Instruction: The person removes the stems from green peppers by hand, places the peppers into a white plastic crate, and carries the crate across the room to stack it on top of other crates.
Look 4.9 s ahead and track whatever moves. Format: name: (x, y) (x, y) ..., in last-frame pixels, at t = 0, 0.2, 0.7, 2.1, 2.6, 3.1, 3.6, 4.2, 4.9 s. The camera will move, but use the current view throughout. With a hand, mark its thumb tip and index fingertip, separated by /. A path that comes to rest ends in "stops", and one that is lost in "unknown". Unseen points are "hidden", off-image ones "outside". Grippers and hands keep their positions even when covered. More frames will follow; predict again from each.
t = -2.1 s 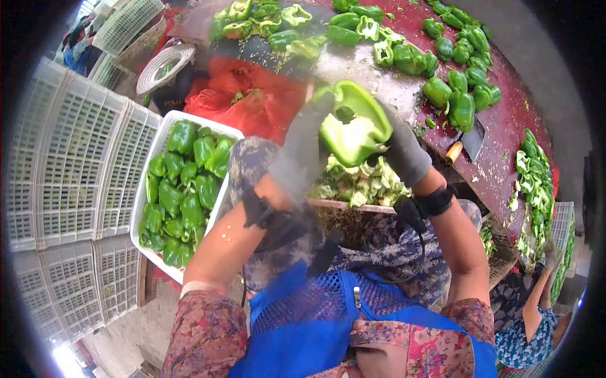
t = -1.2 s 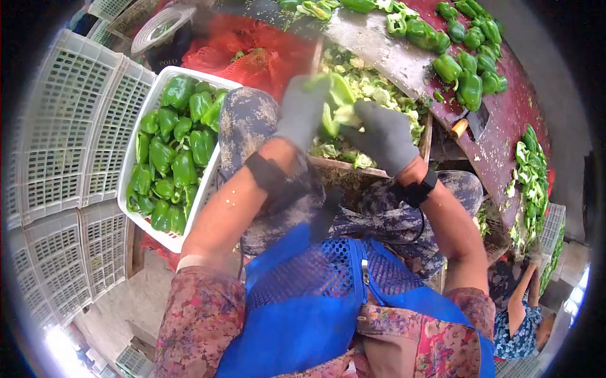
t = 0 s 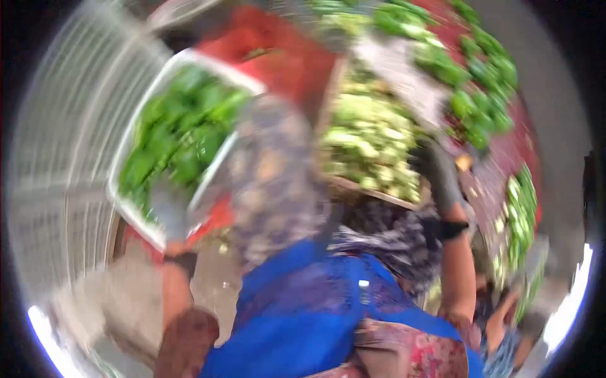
cleaver with wooden handle: (473, 159) (473, 159) (473, 159) (481, 153) (506, 154) (483, 126) (482, 118) (474, 110) (458, 95)
small green pepper half: (462, 104) (462, 104) (462, 100) (443, 101) stops
left hand: (175, 177)/(161, 165) (176, 169)/(166, 153) (180, 172)/(165, 159) (440, 120)/(448, 104) (421, 127)/(418, 119) (421, 125)/(419, 118) (427, 139)/(428, 131) (405, 134)/(406, 128) (412, 135)/(412, 127)
right hand: (430, 147)/(418, 145) (441, 136)/(433, 133) (455, 107)/(473, 95) (471, 153)/(482, 156) (505, 161)/(511, 156) (488, 147)/(494, 128) (485, 132)/(488, 114) (472, 126)/(481, 109) (459, 118)/(462, 97)

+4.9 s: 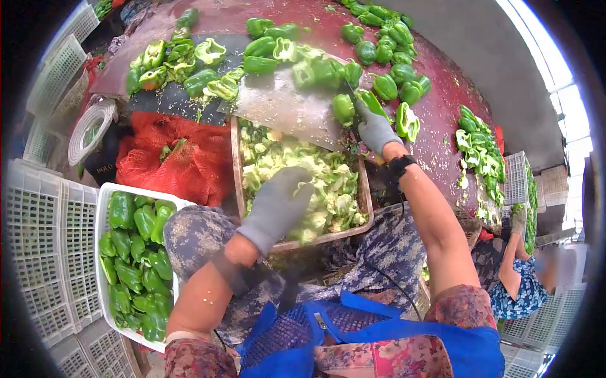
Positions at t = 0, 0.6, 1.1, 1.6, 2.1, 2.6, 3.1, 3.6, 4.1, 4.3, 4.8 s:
cleaver with wooden handle: (351, 99) (430, 152) (424, 154) stops
small green pepper half: (343, 109) (343, 109) (324, 110) (303, 127) (288, 174) (245, 145) (238, 156) (223, 147) (296, 134) (273, 152) (140, 261)
left hand: (309, 188)/(307, 178) (310, 188)/(309, 180) (312, 185)/(309, 177) (284, 141)/(285, 140) (286, 170)/(294, 154) (228, 141)/(238, 136) (214, 149)/(229, 143) (190, 148)/(204, 132) (281, 192)/(246, 147) (246, 221)/(212, 178) (156, 263)/(134, 252)
right hand: (363, 121)/(357, 98) (432, 152)/(434, 146) (326, 123)/(324, 108) (307, 145)/(308, 120) (289, 206)/(277, 179) (320, 161)/(330, 155) (283, 187)/(288, 161) (271, 175)/(270, 151) (288, 187)/(280, 171) (262, 214)/(255, 201) (298, 192)/(299, 170)

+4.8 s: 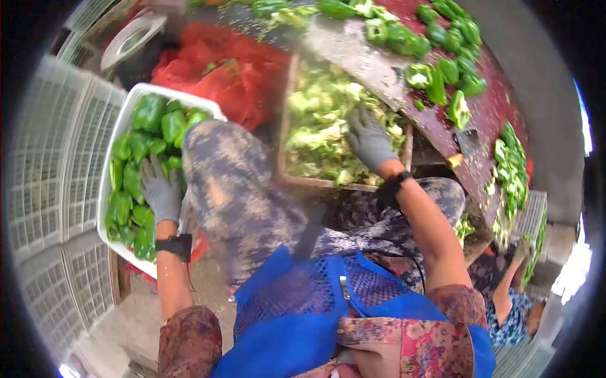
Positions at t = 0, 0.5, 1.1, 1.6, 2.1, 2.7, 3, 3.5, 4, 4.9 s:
small green pepper half: (419, 76) (415, 74) (340, 118) (309, 105) (109, 199) hidden hidden hidden hidden hidden
large green pepper half: (437, 85) (437, 85) (437, 85) (437, 85) (437, 85) (428, 76) (383, 75) (343, 105) (316, 138) (322, 123)
left hand: (173, 172)/(152, 156) (156, 160)/(144, 150) (358, 104)/(350, 86) (314, 104)/(313, 88) (121, 195)/(109, 188) (153, 129)/(136, 116) (325, 61)/(339, 65) (336, 99)/(347, 88) (320, 102)/(330, 109) (311, 102)/(314, 99)
right hand: (347, 132)/(353, 112) (416, 81)/(417, 71) (352, 140)/(343, 119) (357, 104)/(357, 98) (426, 105)/(434, 95) (426, 89)/(434, 85) (407, 106)/(411, 91) (349, 117)/(343, 96) (321, 163)/(315, 122) (320, 161)/(324, 137)

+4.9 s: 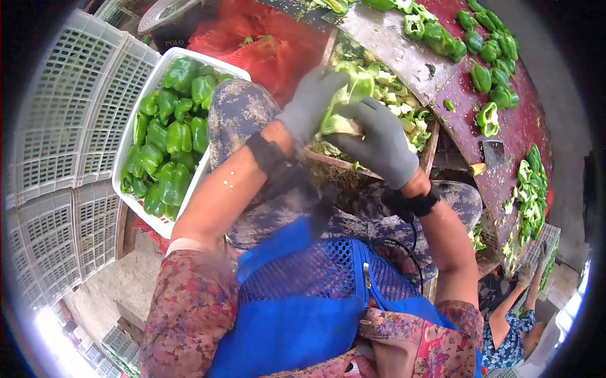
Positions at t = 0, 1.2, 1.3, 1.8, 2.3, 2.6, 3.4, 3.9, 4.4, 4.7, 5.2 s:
large green pepper half: (347, 99) (107, 152) (113, 171) (135, 147) hidden hidden hidden hidden hidden hidden hidden
large green pepper half: (488, 119) (488, 119) (488, 119) (492, 119) (432, 98) (372, 79) (344, 93) (326, 81) (334, 76) (324, 70) (327, 69)
left hand: (339, 77)/(343, 76) (138, 157)/(125, 151) (144, 166)/(130, 159) (144, 147)/(134, 141) (420, 131)/(420, 47) (369, 61)/(393, 64) (344, 81)/(354, 82) (319, 61)/(333, 63) (322, 55)/(340, 56) (309, 47)/(334, 52) (339, 71)/(320, 42)
right hand: (340, 133)/(347, 110) (359, 132)/(354, 110) (378, 131)/(382, 106) (475, 121)/(482, 121) (466, 77)/(442, 71) (401, 110)/(387, 78) (338, 131)/(346, 105) (354, 108)/(371, 100) (339, 87)/(348, 90) (346, 91)/(348, 88) (341, 105)/(337, 97)

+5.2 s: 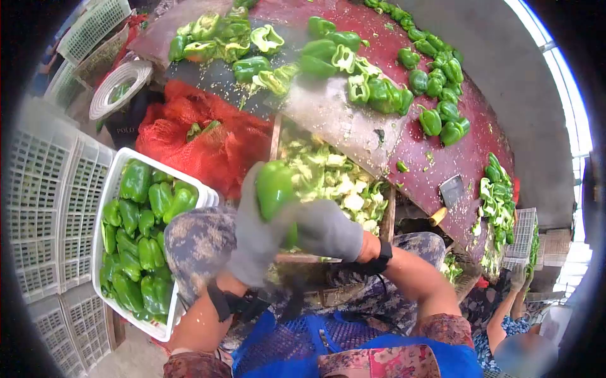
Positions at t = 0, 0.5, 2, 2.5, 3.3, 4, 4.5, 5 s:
large green pepper half: (277, 198) (246, 173) hidden hidden hidden hidden hidden hidden
green pepper half: (358, 89) (359, 86) (259, 248) (274, 227) (121, 195) (158, 178) hidden hidden
green pepper half: (317, 66) (317, 66) (317, 66) (317, 66) (317, 66) (317, 66) (307, 99) (276, 175)
left hand: (290, 204)/(266, 166) (278, 210)/(235, 154) (228, 234)/(272, 221) (282, 243)/(277, 211) (137, 198)/(112, 182) (165, 185)/(154, 166) (192, 149)/(188, 125) (280, 213)/(290, 164)
right hand: (297, 227)/(291, 219) (349, 97)/(356, 92) (290, 266)/(277, 255) (278, 264)/(269, 235) (349, 219)/(354, 198) (321, 77)/(328, 62) (325, 125)/(318, 117) (316, 202)/(298, 180)

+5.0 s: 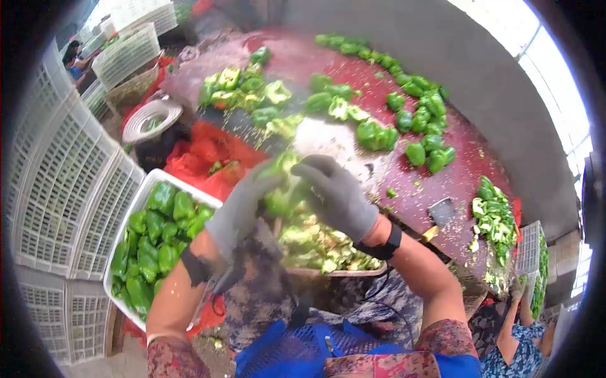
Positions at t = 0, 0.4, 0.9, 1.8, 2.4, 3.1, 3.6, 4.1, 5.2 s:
green pepper half: (283, 184) (287, 222) (297, 216) (253, 158) (178, 162) (141, 199) hidden hidden hidden
green pepper half: (369, 134) (369, 134) (369, 134) (369, 134) (369, 134) (366, 131) (346, 140) (314, 193) (305, 176)
left hand: (284, 194)/(292, 165) (291, 220)/(288, 200) (283, 215)/(300, 200) (255, 182)/(249, 143) (181, 181)/(180, 155) (143, 200)/(141, 193) (240, 151)/(240, 133) (312, 165)/(326, 169) (305, 192)/(300, 166)
right hand: (309, 193)/(296, 175) (301, 227)/(302, 210) (328, 196)/(324, 187) (267, 173)/(268, 161) (290, 187)/(287, 176) (359, 135)/(372, 126) (340, 153)/(347, 143) (321, 218)/(316, 195) (363, 185)/(367, 176)

